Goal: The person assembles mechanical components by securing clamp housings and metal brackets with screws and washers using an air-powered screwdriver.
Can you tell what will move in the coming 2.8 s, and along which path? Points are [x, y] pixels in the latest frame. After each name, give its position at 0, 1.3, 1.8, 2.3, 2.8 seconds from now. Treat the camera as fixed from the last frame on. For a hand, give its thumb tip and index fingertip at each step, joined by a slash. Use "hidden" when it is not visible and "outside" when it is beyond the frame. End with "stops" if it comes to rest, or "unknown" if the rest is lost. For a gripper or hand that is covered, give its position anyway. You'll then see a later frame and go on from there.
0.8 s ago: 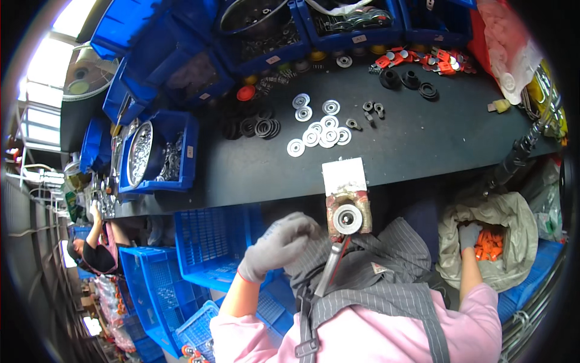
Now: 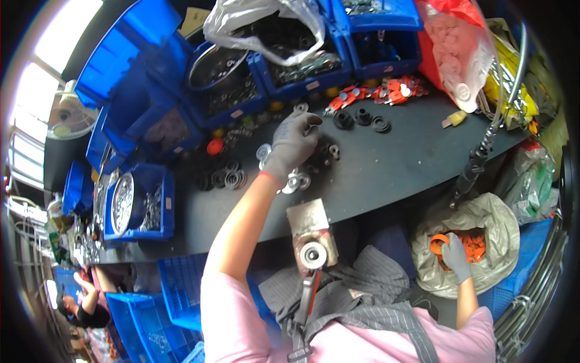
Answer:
orange plastic ring: [439, 243] [355, 183] stops
left hand: [315, 129]/[317, 121] [308, 280]/[293, 254] [315, 291]/[302, 263] [314, 281]/[320, 258] [312, 277]/[315, 260]
right hand: [447, 245]/[451, 238] [345, 241]/[341, 233] [329, 257]/[325, 253] [321, 258]/[316, 249] [320, 263]/[318, 250]

